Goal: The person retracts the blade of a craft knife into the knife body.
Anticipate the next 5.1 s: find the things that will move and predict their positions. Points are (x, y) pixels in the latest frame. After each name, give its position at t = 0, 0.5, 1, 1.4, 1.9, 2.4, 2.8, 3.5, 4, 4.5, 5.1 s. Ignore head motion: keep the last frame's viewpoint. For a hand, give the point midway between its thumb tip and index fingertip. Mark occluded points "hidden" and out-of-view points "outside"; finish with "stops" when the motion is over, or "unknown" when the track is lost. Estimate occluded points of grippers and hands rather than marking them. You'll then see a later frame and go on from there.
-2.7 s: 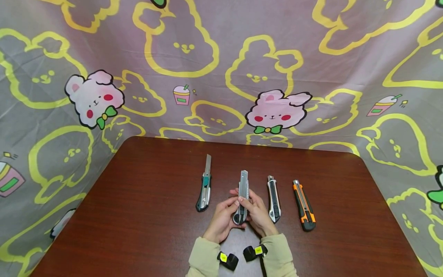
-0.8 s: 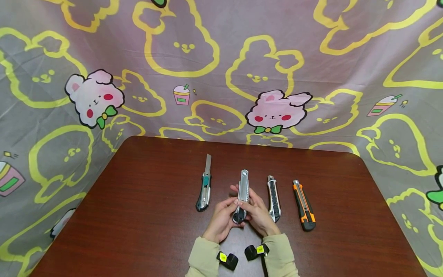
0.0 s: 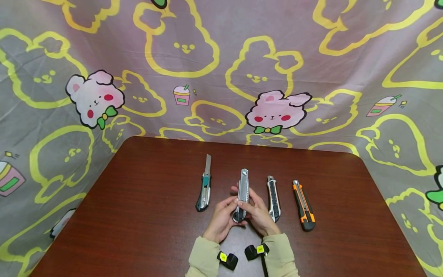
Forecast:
left hand: (241, 199) (240, 197) (239, 195) (238, 194) (238, 197) (237, 197) (239, 198) (229, 194) (204, 195) (207, 198) (213, 195)
right hand: (237, 193) (241, 191) (243, 190) (247, 188) (247, 189) (247, 189) (249, 189) stops

